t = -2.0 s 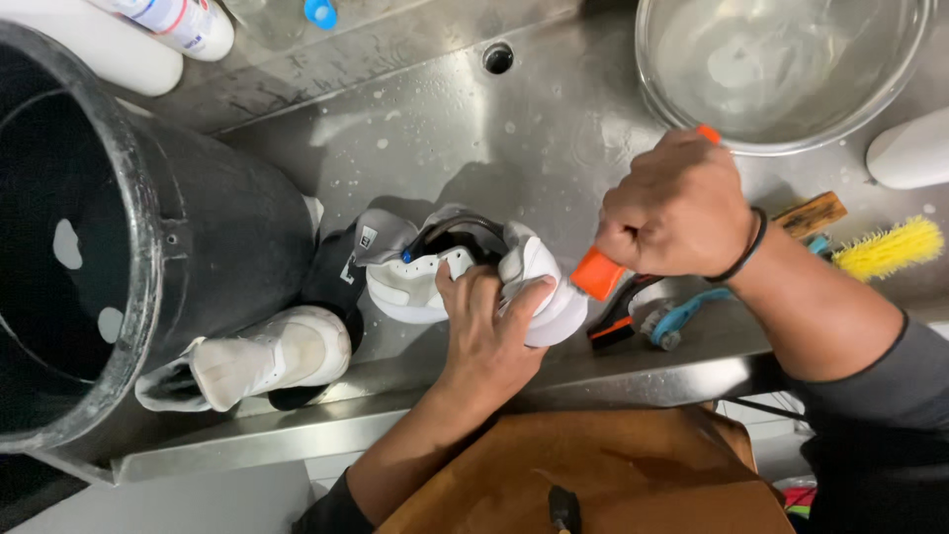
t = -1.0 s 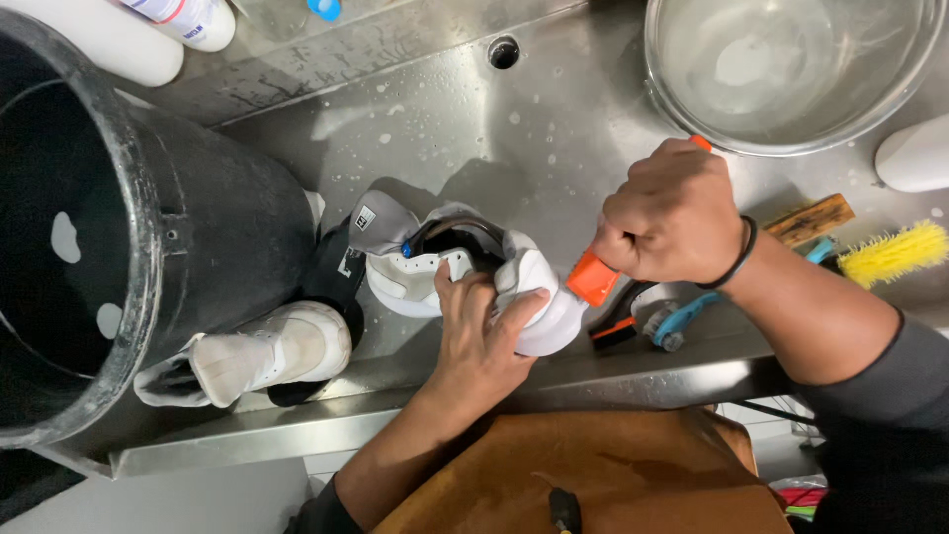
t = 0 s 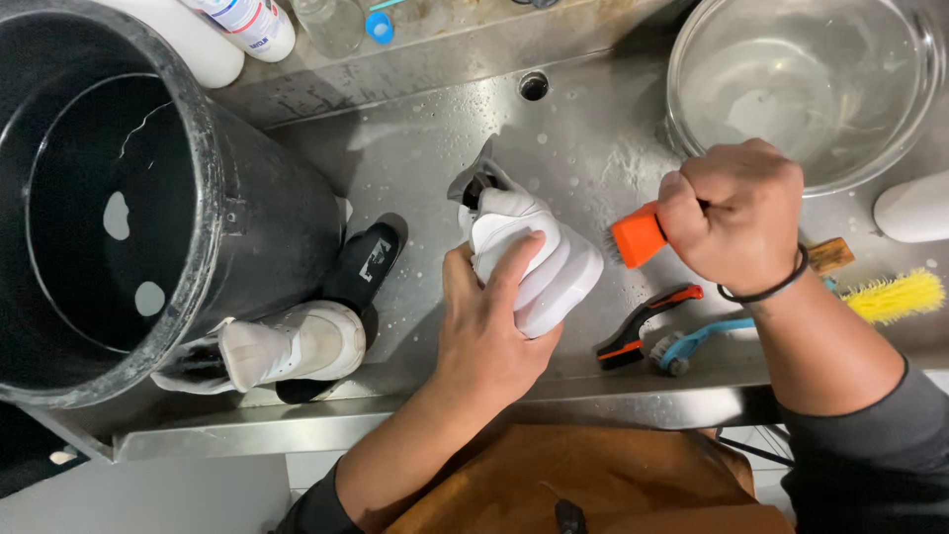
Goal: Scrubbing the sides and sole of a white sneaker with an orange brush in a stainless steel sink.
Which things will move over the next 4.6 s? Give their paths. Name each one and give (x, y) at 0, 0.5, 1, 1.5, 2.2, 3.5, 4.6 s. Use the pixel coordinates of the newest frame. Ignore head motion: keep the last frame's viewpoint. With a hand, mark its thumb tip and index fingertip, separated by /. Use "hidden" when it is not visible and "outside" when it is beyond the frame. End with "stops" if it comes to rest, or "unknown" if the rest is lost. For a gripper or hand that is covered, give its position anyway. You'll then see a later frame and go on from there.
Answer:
white sneaker with pale yellow sole: (522, 249) (510, 249) (505, 250) (505, 248) (503, 243) (496, 228) (501, 243)
orange scrub brush with black grip: (647, 231) (610, 260) (606, 261) (599, 257) (582, 279) (560, 321) (603, 260)
left hand: (552, 314)/(537, 238) (537, 305)/(536, 249) (542, 301)/(523, 227) (543, 289)/(505, 216) (554, 286)/(500, 217) (527, 293)/(554, 265) (527, 304)/(547, 266)
right hand: (678, 171)/(715, 221) (646, 208)/(673, 245) (643, 223)/(657, 246) (641, 217)/(645, 245) (626, 237)/(626, 265) (573, 273)/(610, 299) (621, 204)/(650, 241)

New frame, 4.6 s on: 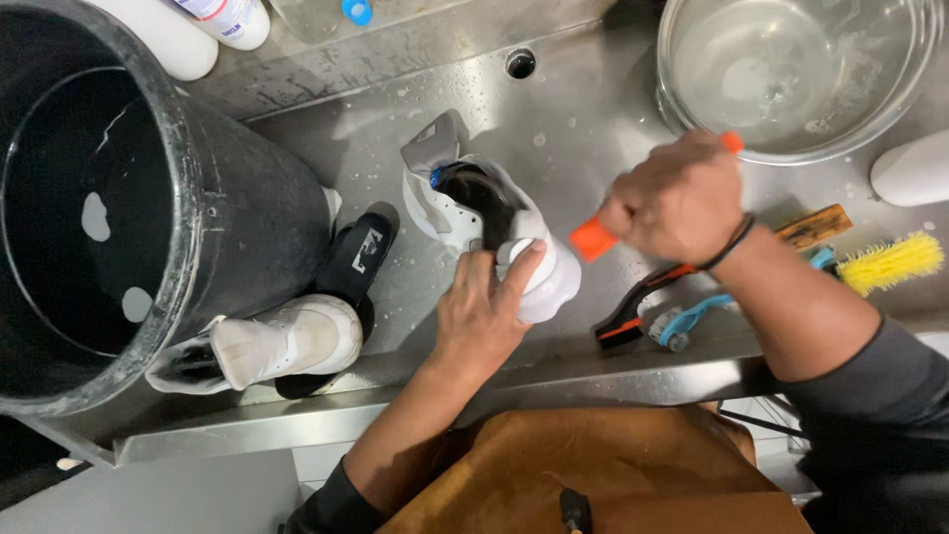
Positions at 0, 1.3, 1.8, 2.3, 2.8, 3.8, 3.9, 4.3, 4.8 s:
white sneaker with pale yellow sole: (494, 223) (508, 229) (513, 229) (512, 224) (520, 229) (467, 238) (480, 242) (504, 238) (510, 236)
orange scrub brush with black grip: (599, 236) (569, 291) (585, 281) (611, 268) (620, 268) (661, 138) (566, 241) (542, 262) (548, 264)
left hand: (523, 284)/(541, 244) (544, 314)/(520, 280) (546, 330)/(508, 291) (561, 306)/(539, 269) (571, 306)/(549, 265) (496, 347)/(424, 301) (510, 346)/(442, 291) (527, 346)/(475, 288) (529, 341)/(481, 286)
right hand: (616, 177)/(647, 215) (575, 232)/(621, 261) (592, 221)/(637, 249) (623, 210)/(669, 241) (636, 210)/(681, 244) (699, 88)/(708, 144) (569, 194)/(615, 224) (548, 212)/(596, 239) (550, 207)/(596, 238)

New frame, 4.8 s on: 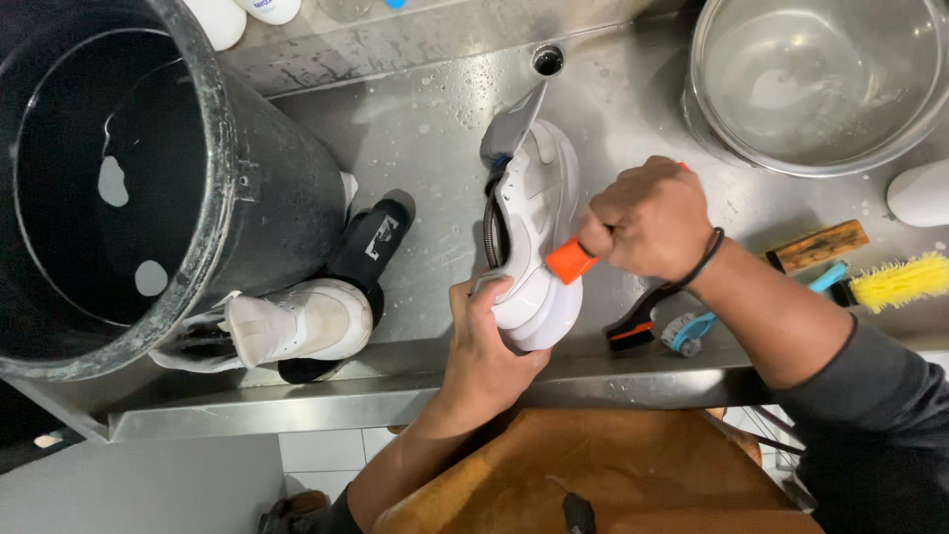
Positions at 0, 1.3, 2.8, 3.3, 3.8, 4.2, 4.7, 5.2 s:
white sneaker with pale yellow sole: (534, 230) (538, 212) (508, 250) (496, 259) (495, 264) (490, 270) (482, 267) (500, 226)
orange scrub brush with black grip: (575, 258) (552, 307) (574, 221) (552, 268) (580, 194) (571, 222) (641, 203) (675, 188)
left hand: (546, 337)/(503, 278) (561, 333)/(513, 274) (496, 367)/(445, 295) (490, 376)/(435, 299) (496, 370)/(436, 304) (485, 384)/(428, 310) (423, 371)/(399, 299) (488, 282)/(464, 205)
right hand: (581, 201)/(625, 235) (555, 252)/(601, 280) (597, 190)/(617, 215) (573, 229)/(604, 265) (606, 164)/(624, 206) (590, 185)/(617, 221) (644, 190)/(672, 210) (690, 207)/(686, 214)

